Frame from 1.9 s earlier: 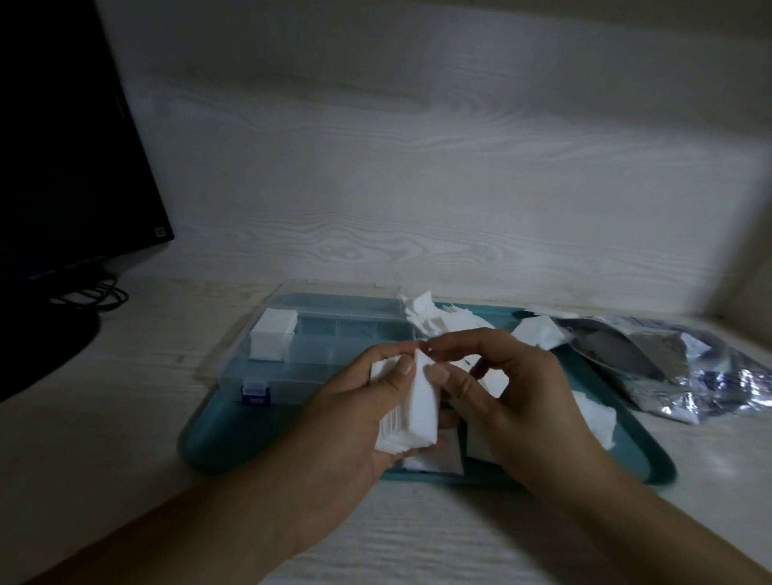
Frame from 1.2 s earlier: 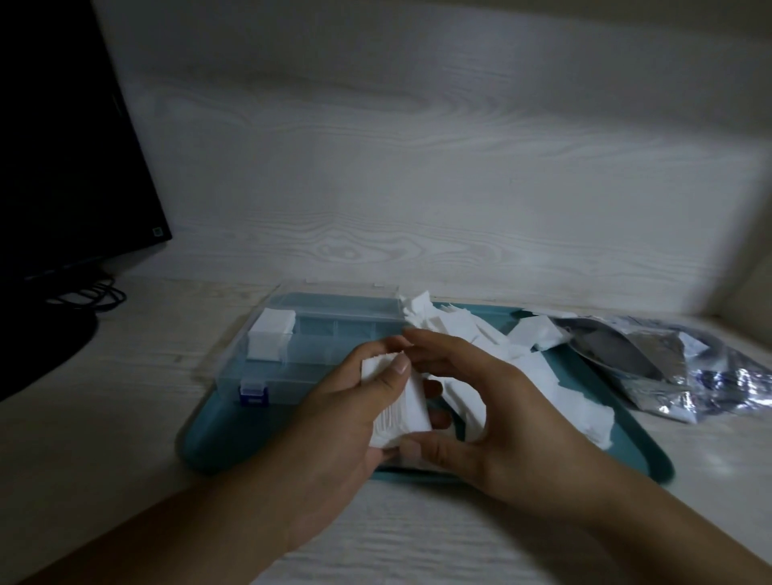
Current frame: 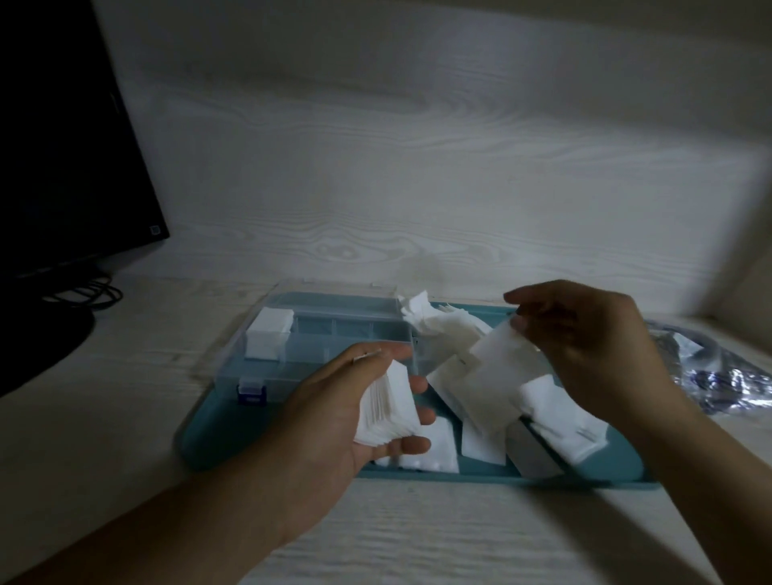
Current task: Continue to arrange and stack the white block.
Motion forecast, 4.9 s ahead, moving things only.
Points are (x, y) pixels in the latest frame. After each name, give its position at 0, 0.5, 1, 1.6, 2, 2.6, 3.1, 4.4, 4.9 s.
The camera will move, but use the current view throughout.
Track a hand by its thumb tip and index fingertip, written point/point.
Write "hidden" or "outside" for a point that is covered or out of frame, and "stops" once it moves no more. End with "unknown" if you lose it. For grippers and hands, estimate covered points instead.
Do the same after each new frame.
thick stack of white pads: (388, 403) (391, 412) (400, 412) (393, 404) (386, 405) (387, 412) (397, 412) (389, 418) (385, 418)
white pad: (504, 350) (431, 411) hidden hidden hidden hidden hidden hidden hidden
white pad: hidden (499, 499) (499, 499) (499, 499) (505, 507) (430, 389) hidden hidden hidden
white square pad: hidden (531, 574) (531, 574) (531, 574) (531, 574) (531, 574) (531, 574) (428, 400) (421, 412)
left hand: (390, 355)/(418, 354) (405, 368)/(432, 364) (410, 368)/(437, 355) (400, 362)/(421, 334) (393, 361)/(422, 355) (406, 370)/(431, 354) stops
right hand: (514, 321)/(504, 303) (432, 376)/(431, 355) (427, 360)/(424, 335) (402, 441)/(407, 325) (478, 498)/(456, 453) (451, 383)/(444, 380) (418, 388)/(425, 366) (427, 395)/(428, 392) (427, 393)/(415, 376)

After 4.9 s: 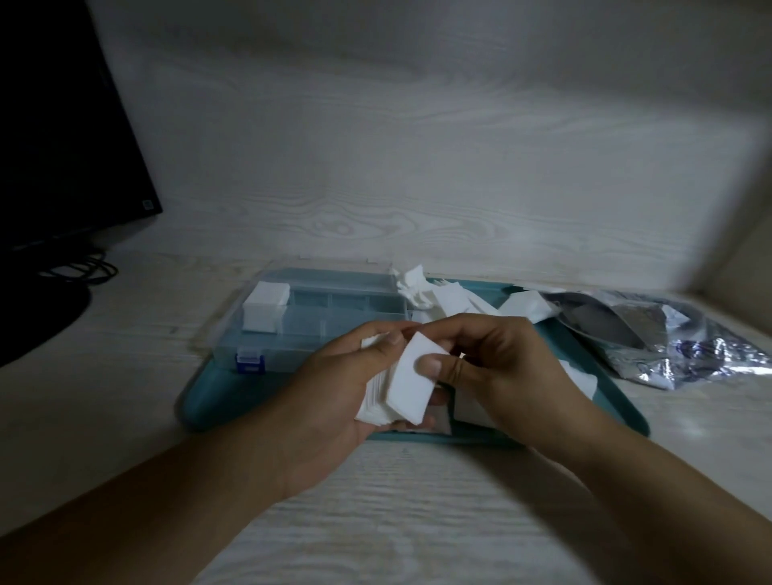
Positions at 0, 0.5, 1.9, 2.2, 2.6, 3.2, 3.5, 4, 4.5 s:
left hand: (398, 338)/(427, 327) (394, 333)/(419, 318) (397, 329)/(418, 307) (401, 329)/(416, 312) (417, 366)/(423, 314) (414, 345)/(419, 312) (406, 339)/(421, 316) (402, 337)/(415, 314) (401, 335)/(416, 315)
right hand: (420, 358)/(409, 343) (407, 367)/(406, 322) (391, 417)/(417, 276) (387, 422)/(409, 279) (387, 432)/(404, 283) (388, 423)/(404, 286) (390, 422)/(408, 281) (406, 402)/(404, 313) (397, 423)/(413, 280)

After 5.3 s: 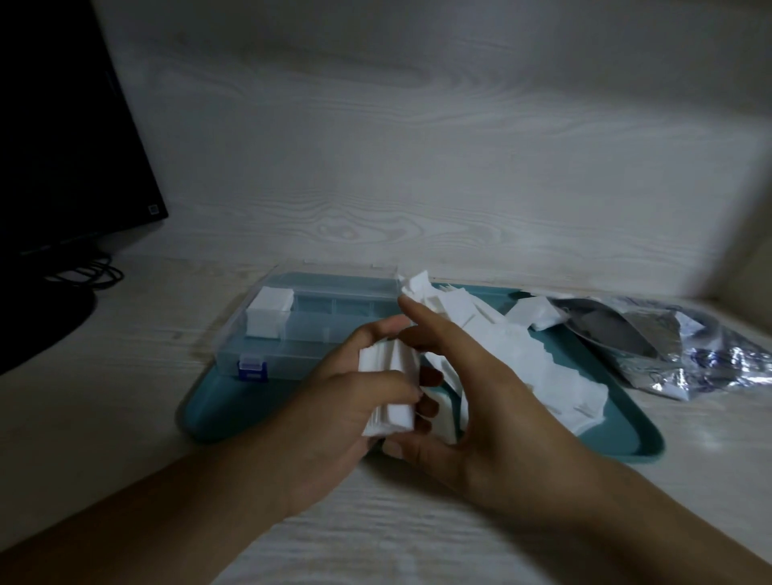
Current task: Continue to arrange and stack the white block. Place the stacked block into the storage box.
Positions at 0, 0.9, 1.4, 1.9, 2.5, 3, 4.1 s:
thick stack of white pads: (390, 387) (393, 383) (392, 387) (383, 381) (370, 298) (297, 278) (307, 313)
left hand: (416, 398)/(432, 322) (414, 344)/(429, 313) (433, 378)/(437, 313) (404, 418)/(413, 292) (388, 309)/(382, 237) (244, 280)/(267, 251) (268, 316)/(278, 317)
right hand: (384, 442)/(403, 299) (387, 429)/(389, 331) (386, 435)/(385, 342) (405, 390)/(387, 331) (401, 300)/(387, 294) (308, 265)/(324, 272) (337, 298)/(344, 291)

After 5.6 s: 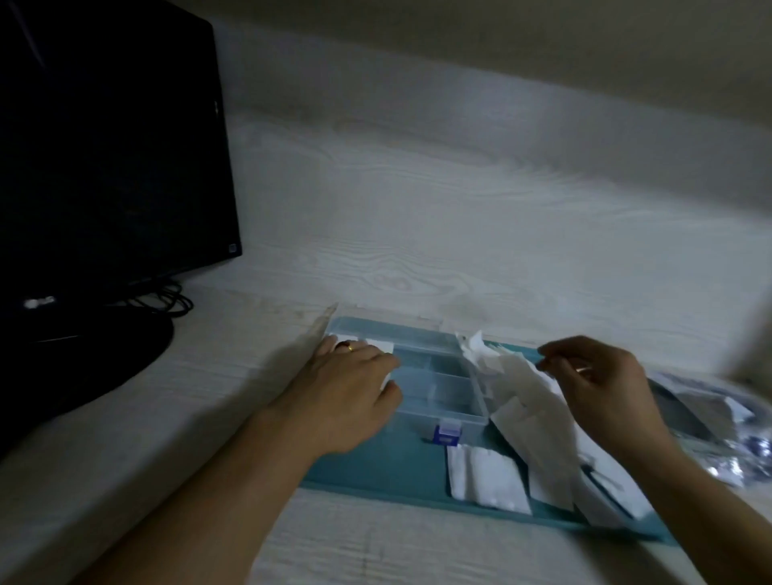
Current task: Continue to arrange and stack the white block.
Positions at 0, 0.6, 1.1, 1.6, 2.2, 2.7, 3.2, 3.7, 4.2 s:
thin stack of white pads: hidden hidden hidden hidden (571, 389) (519, 375) (570, 351) (513, 395) (510, 415)
left hand: (400, 376)/(404, 358) (417, 368)/(414, 348) (561, 439)/(532, 392) (575, 450)/(538, 396) (539, 405)/(532, 393) (517, 421)/(528, 423) (526, 351)/(512, 318) (521, 362)/(541, 366) (533, 383)/(544, 374)
right hand: (554, 361)/(539, 355) (583, 389)/(571, 372) (544, 412)/(541, 386) (565, 382)/(560, 381) (586, 374)/(573, 350) (512, 374)/(514, 357) (584, 351)/(583, 351) (536, 383)/(527, 349) (502, 463)/(522, 330)

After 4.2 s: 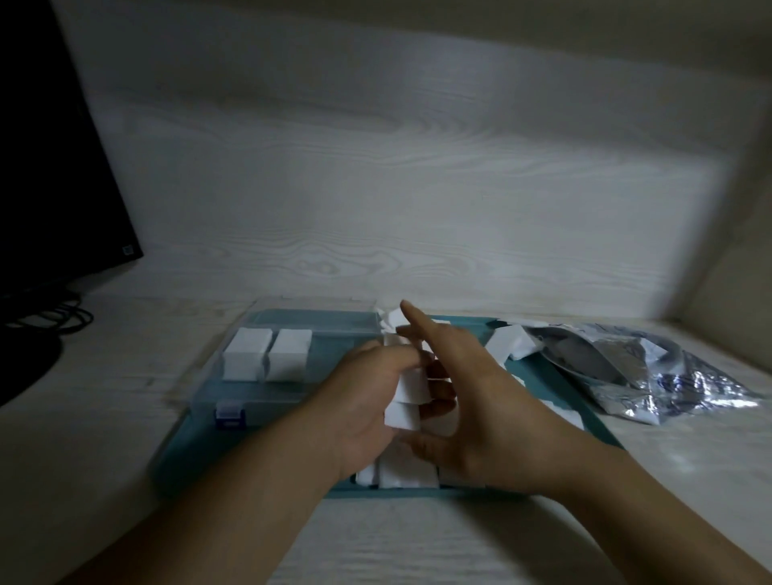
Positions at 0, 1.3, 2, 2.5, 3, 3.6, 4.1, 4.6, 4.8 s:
thin stack of white pads: (408, 388) (400, 378) (392, 368) (404, 374) (412, 378) (421, 374) (421, 380) (418, 387) (416, 388)
white pad: hidden hidden (477, 381) (434, 368) hidden hidden hidden hidden hidden
left hand: (434, 352)/(450, 340) (425, 345)/(437, 334) (406, 315)/(421, 332) (406, 307)/(453, 339) (395, 300)/(448, 334) (407, 320)/(455, 337) (443, 328)/(469, 343) (443, 372)/(463, 357) (438, 372)/(456, 369)
right hand: (398, 440)/(405, 298) (425, 376)/(440, 274) (477, 360)/(475, 357) (450, 342)/(445, 338) (402, 428)/(412, 295) (409, 419)/(416, 287) (411, 422)/(417, 287) (398, 431)/(404, 297) (399, 432)/(402, 300)

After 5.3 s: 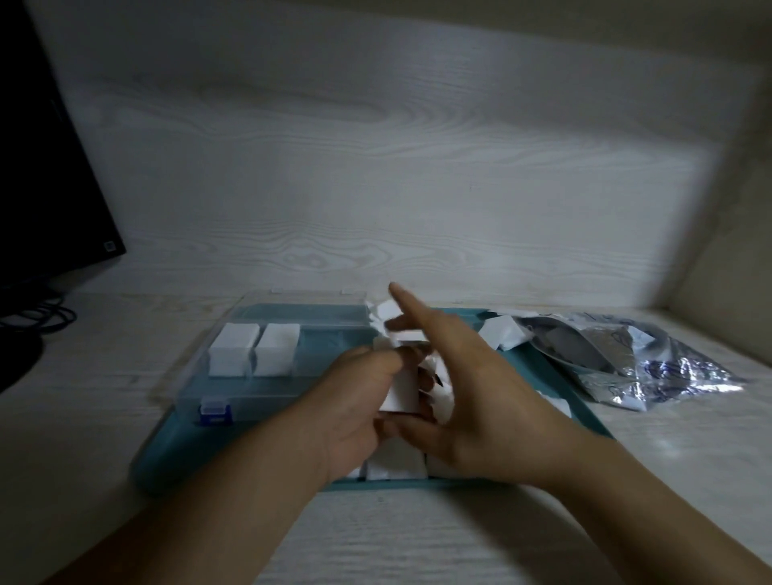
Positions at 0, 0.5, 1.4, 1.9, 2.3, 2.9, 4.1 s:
thin stack of white pads: (399, 380) (390, 369) (407, 377) (395, 369) (389, 364) (405, 367) (407, 366)
white pad: hidden (463, 362) (412, 376) hidden hidden hidden hidden
white pad: hidden (468, 411) (468, 411) (468, 411) (468, 414) (412, 364) hidden
left hand: (428, 345)/(442, 347) (407, 335)/(421, 329) (401, 315)/(463, 339) (388, 309)/(429, 335) (380, 306)/(416, 335) (385, 317)/(432, 326) (399, 314)/(433, 306)
right hand: (390, 419)/(396, 285) (469, 368)/(456, 331) (427, 352)/(412, 341) (463, 331)/(448, 321) (463, 408)/(441, 392) (426, 355)/(426, 324) (397, 410)/(405, 286)

